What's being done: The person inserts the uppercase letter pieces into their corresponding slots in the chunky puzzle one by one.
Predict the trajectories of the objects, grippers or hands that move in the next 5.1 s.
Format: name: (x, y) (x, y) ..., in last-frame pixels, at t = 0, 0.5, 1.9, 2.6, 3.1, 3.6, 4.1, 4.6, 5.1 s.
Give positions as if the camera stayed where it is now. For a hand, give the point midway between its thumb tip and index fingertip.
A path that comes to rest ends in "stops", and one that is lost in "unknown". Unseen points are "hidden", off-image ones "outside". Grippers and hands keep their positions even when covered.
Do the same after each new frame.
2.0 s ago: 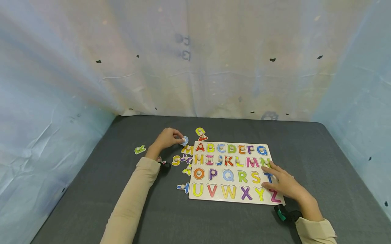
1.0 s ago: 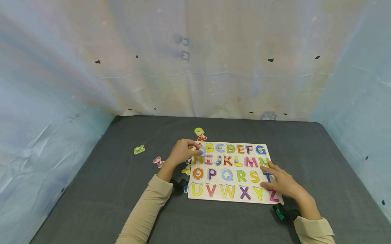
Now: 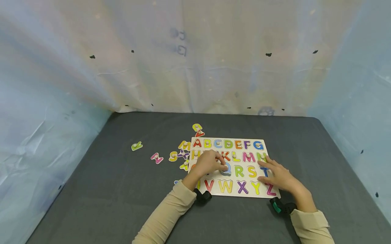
green letter R piece: (136, 146) (136, 146) (136, 146) (136, 145) (137, 145) (138, 145) (137, 145) (141, 141) (154, 137)
left hand: (224, 169) (224, 171) (194, 146) (152, 134) (133, 138) (132, 144) (132, 146) (134, 141) (148, 136)

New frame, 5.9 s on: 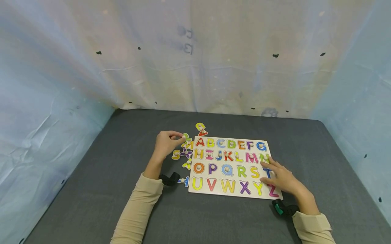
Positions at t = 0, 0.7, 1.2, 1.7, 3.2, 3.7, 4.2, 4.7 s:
green letter R piece: (186, 138) (207, 149) (222, 156) (233, 163) (241, 171) stops
left hand: (181, 138) (205, 149) (219, 156) (230, 163) (239, 170) (233, 161) (212, 151) (195, 148)

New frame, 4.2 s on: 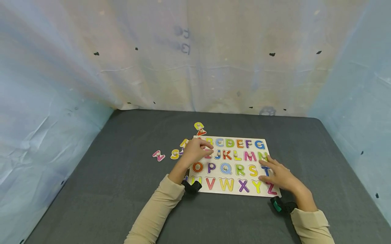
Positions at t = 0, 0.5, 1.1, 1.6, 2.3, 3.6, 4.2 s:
yellow letter S piece: (175, 155) (175, 155) (175, 155) (175, 154) (176, 153) (206, 157) (223, 164)
left hand: (211, 151) (193, 147) (175, 150) (174, 154) (173, 153) (205, 158) (222, 164)
right hand: (257, 171) (257, 171) (257, 171) (258, 171) (267, 165) stops

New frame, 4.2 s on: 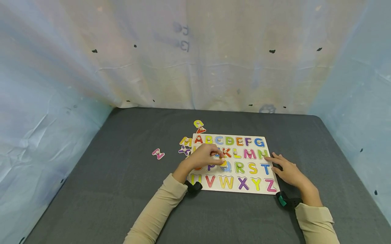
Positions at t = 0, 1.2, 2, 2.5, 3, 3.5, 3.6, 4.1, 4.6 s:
yellow letter S piece: (223, 162) (252, 168) stops
left hand: (221, 162) (248, 167) (252, 170) (252, 169) (249, 167) (236, 166) (233, 166) (217, 166) (201, 165)

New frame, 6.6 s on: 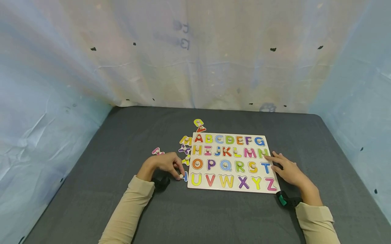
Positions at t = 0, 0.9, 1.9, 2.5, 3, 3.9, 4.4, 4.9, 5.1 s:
blue letter T piece: (183, 176) (194, 163) (231, 166) (253, 166) (264, 168) stops
left hand: (179, 179) (188, 167) (230, 167) (251, 168) (263, 169) (265, 168) (266, 169) (262, 162) (255, 156)

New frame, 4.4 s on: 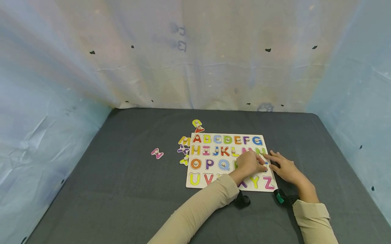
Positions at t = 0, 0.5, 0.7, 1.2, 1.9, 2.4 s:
left hand: (264, 167) (259, 161) (252, 155) (228, 142) (197, 126) (194, 122)

